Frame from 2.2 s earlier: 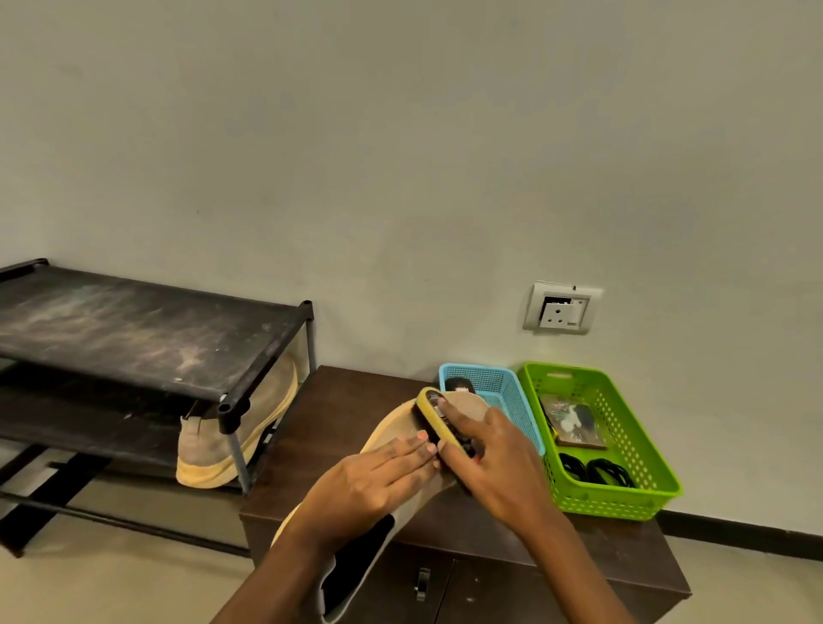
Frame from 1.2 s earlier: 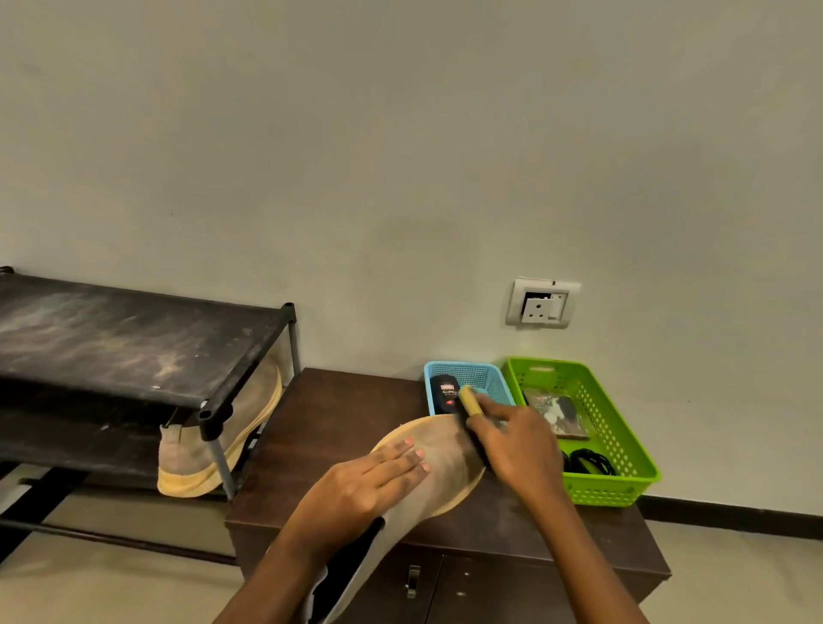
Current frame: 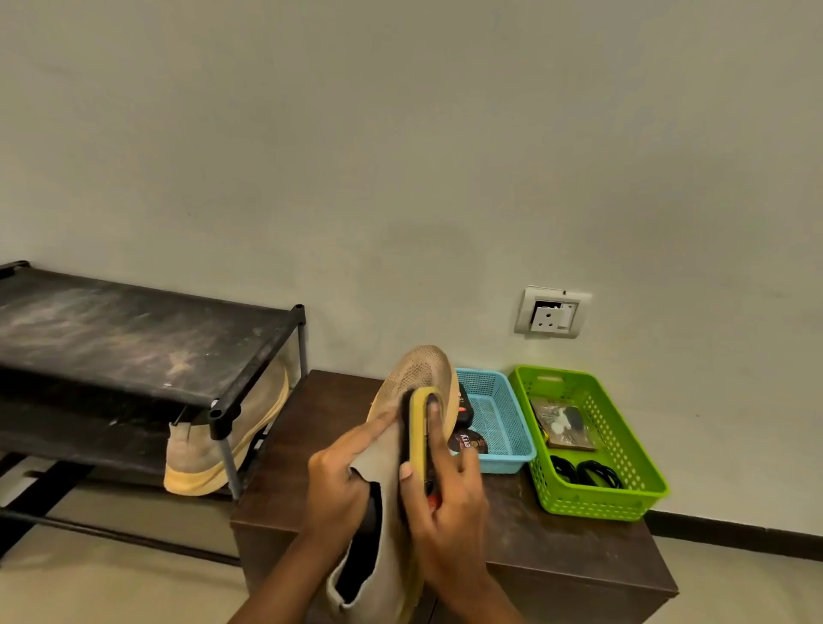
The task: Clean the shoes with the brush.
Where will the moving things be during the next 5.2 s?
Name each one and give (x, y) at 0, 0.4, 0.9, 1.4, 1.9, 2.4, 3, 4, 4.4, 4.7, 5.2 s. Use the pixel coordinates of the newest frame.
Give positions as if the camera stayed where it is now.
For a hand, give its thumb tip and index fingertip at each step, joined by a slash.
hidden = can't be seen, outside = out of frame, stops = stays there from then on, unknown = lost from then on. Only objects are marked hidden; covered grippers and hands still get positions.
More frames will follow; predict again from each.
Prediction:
beige slip-on shoe with yellow sole: (383, 479) (376, 495) (359, 521) (359, 518) (374, 520) (378, 518) (375, 526) (376, 523) (374, 511) (380, 506) (399, 518)
yellow shoe brush with black bristles: (422, 444) (407, 456) (405, 497) (424, 499) (413, 486) (425, 455) (429, 454) (421, 462) (415, 474) (422, 464) (437, 455)
left hand: (387, 451)/(396, 411) (358, 458)/(371, 412) (365, 498)/(379, 451) (366, 564)/(392, 516) (369, 484)/(379, 440) (347, 481)/(399, 432) (362, 487)/(403, 452) (395, 469)/(388, 423) (364, 471)/(383, 423) (371, 469)/(387, 424) (410, 473)/(428, 453)
right hand: (402, 466)/(431, 402) (399, 458)/(423, 409) (402, 486)/(413, 454) (424, 482)/(431, 463) (401, 502)/(405, 450) (413, 471)/(421, 416) (424, 474)/(428, 419) (415, 482)/(426, 423) (402, 496)/(413, 435) (414, 487)/(421, 429) (428, 456)/(451, 416)

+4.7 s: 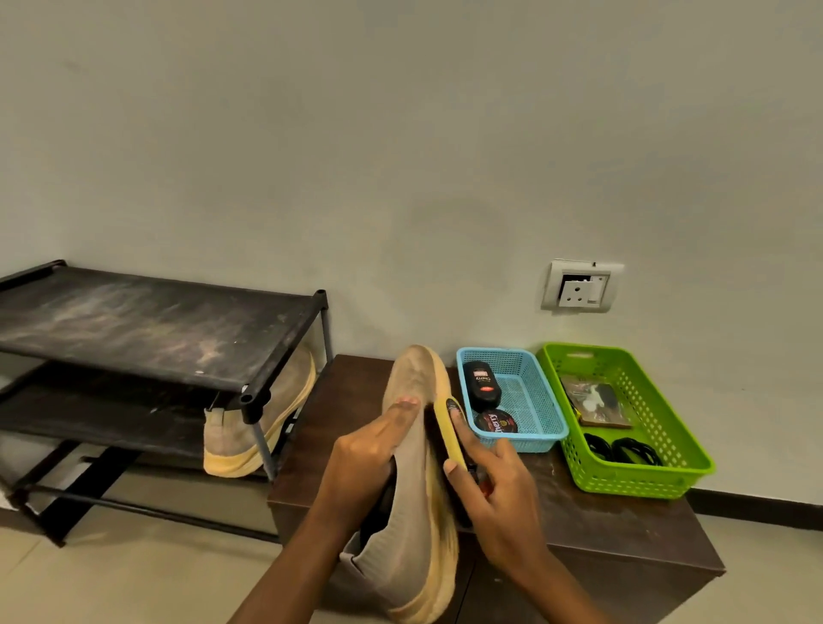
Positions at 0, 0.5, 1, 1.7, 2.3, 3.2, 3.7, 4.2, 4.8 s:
beige slip-on shoe with yellow sole: (411, 486) (431, 497) (421, 486) (411, 469) (402, 478) (408, 485) (422, 493) (418, 489) (390, 487)
yellow shoe brush with black bristles: (453, 444) (468, 435) (457, 462) (449, 477) (446, 458) (517, 445) (518, 441) (501, 449) (496, 443)
left hand: (401, 450)/(415, 405) (440, 453)/(458, 433) (426, 443)/(440, 420) (405, 472)/(420, 418) (392, 431)/(402, 387) (401, 516)/(420, 512) (438, 463)/(430, 450) (467, 505)/(433, 554) (401, 553)/(406, 553)
right hand: (445, 466)/(450, 409) (458, 435)/(480, 395) (452, 458)/(469, 414) (441, 471)/(454, 430) (443, 453)/(459, 423) (522, 434)/(528, 415) (521, 430)/(528, 411) (505, 434)/(513, 416) (494, 434)/(503, 406)

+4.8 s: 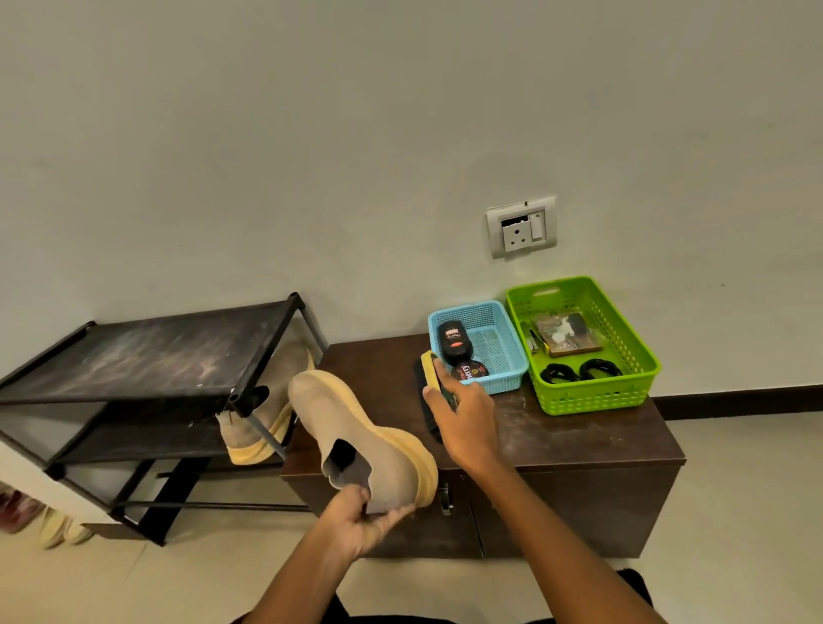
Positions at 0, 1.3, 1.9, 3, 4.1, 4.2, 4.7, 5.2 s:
beige slip-on shoe with yellow sole: (360, 444) (394, 435) (347, 513) (339, 471) (342, 492) (347, 479) (332, 429) (377, 412)
yellow shoe brush with black bristles: (433, 389) (442, 403) (396, 410) (321, 416) (342, 404) (383, 383) (453, 371) (469, 371)
left hand: (372, 493)/(386, 494) (324, 466)/(331, 443) (326, 487)/(328, 434) (315, 411)/(298, 366) (318, 409)/(311, 360) (316, 421)/(317, 364) (355, 341)/(392, 335) (293, 342)/(291, 344)
right hand: (427, 382)/(438, 356) (434, 402)/(440, 378) (396, 410)/(392, 373) (320, 448)/(307, 391) (341, 418)/(332, 371) (376, 388)/(375, 345) (446, 371)/(460, 344) (463, 368)/(477, 340)

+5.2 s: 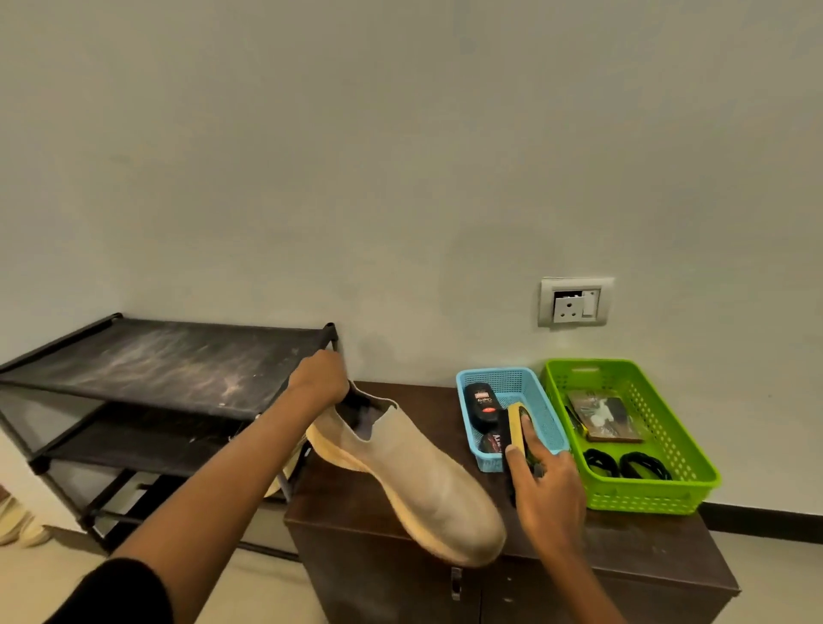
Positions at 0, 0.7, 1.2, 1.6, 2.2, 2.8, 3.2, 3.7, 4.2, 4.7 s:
beige slip-on shoe with yellow sole: (405, 470) (341, 495) (355, 460) (354, 470) (392, 481) (397, 507) (378, 462) (381, 460) (394, 473) (380, 467)
yellow shoe brush with black bristles: (518, 446) (490, 443) (478, 439) (504, 438) (481, 433) (445, 488) (414, 478) (409, 481) (420, 460) (395, 482)
left hand: (333, 378)/(328, 379) (272, 503)/(250, 526) (338, 478)/(317, 473) (368, 454)/(417, 448) (338, 487)/(373, 435) (387, 475)/(407, 433) (375, 459)/(379, 414) (381, 446)/(378, 410) (394, 457)/(396, 419) (371, 442)/(374, 414)
right hand: (512, 442)/(529, 414) (484, 442)/(500, 408) (476, 440)/(491, 407) (503, 435)/(520, 400) (479, 437)/(494, 399) (441, 482)/(451, 446) (399, 500)/(401, 438) (396, 489)/(400, 437) (411, 459)/(421, 422) (386, 485)/(384, 437)

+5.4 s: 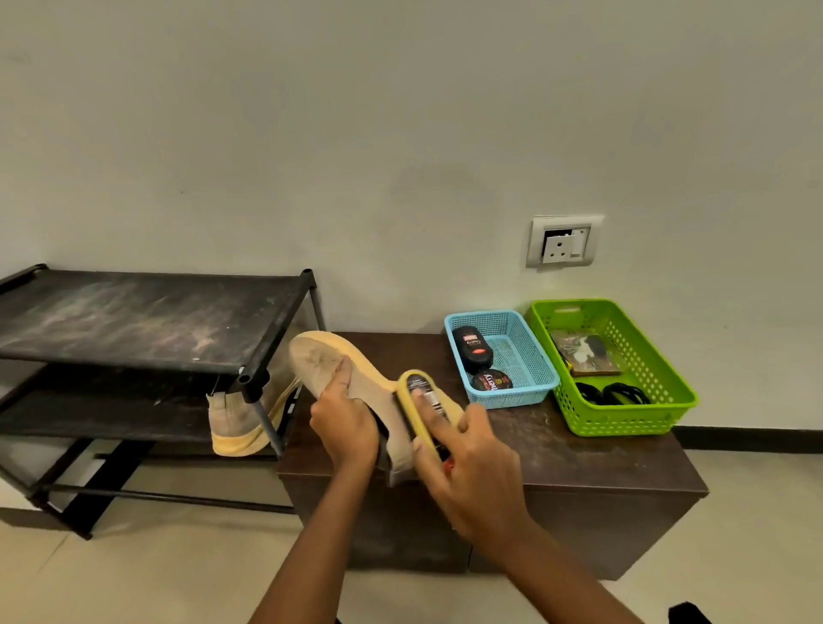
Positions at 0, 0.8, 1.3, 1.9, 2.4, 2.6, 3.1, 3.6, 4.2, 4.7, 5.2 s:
beige slip-on shoe with yellow sole: (375, 401) (374, 406) (379, 391) (414, 428) (443, 457) (448, 471) (447, 468) (428, 451) (410, 439) stops
yellow shoe brush with black bristles: (426, 414) (457, 405) (418, 425) (454, 398) (498, 357) (492, 356) (494, 353) (519, 358) (507, 340) (502, 350) (504, 349)
left hand: (334, 392)/(335, 357) (340, 371)/(335, 354) (362, 375)/(365, 344) (413, 394)/(409, 357) (454, 412)/(453, 377) (466, 421)/(464, 388) (458, 412)/(461, 392) (436, 399)/(429, 373) (410, 439)/(425, 393) (411, 438)/(424, 395) (417, 436)/(428, 394)
right hand: (411, 444)/(410, 394) (432, 443)/(441, 382) (408, 448)/(401, 388) (448, 404)/(444, 359) (489, 363)/(494, 319) (484, 357)/(489, 320) (489, 355)/(487, 321) (512, 354)/(517, 329) (502, 343)/(501, 326) (502, 357)/(505, 345) (497, 365)/(515, 356)

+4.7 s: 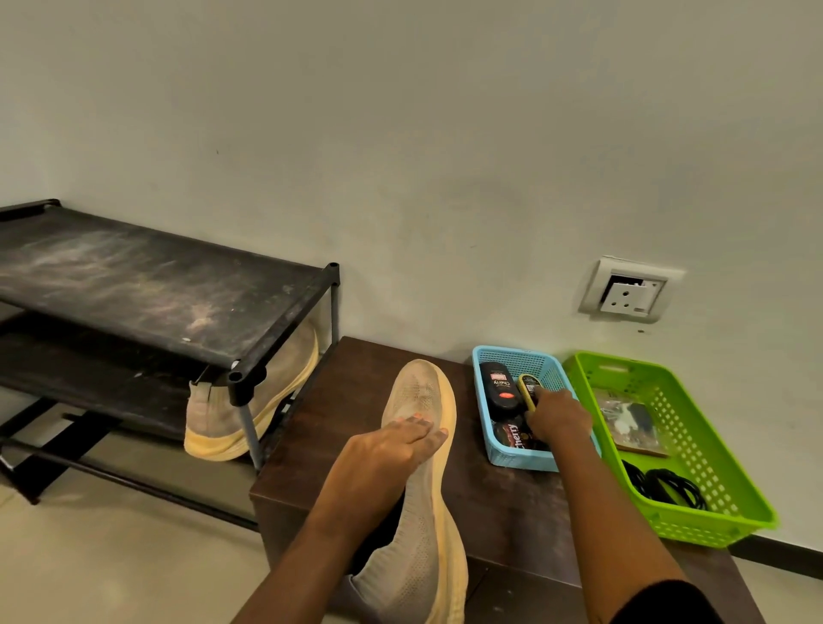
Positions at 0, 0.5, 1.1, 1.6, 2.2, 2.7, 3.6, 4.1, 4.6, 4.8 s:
beige slip-on shoe with yellow sole: (414, 495) (418, 498) (420, 512) (424, 491) (423, 482) (101, 511) (103, 409) (151, 395) (154, 387) (152, 388)
left hand: (417, 491)/(444, 443) (425, 490)/(449, 442) (413, 501)/(423, 477) (432, 480)/(438, 478) (392, 506)/(356, 519) (18, 556)/outside (63, 399)/(70, 415) (138, 349)/(126, 349) (123, 388)/(139, 375) (157, 418)/(134, 387)
right hand: (533, 408)/(537, 393) (524, 415)/(546, 410) (403, 549)/(444, 534) (451, 495)/(457, 499) (447, 474)/(449, 462) (145, 519)/(148, 503) (60, 425)/(95, 391) (164, 395)/(169, 374) (149, 389)/(157, 370) (156, 404)/(157, 369)

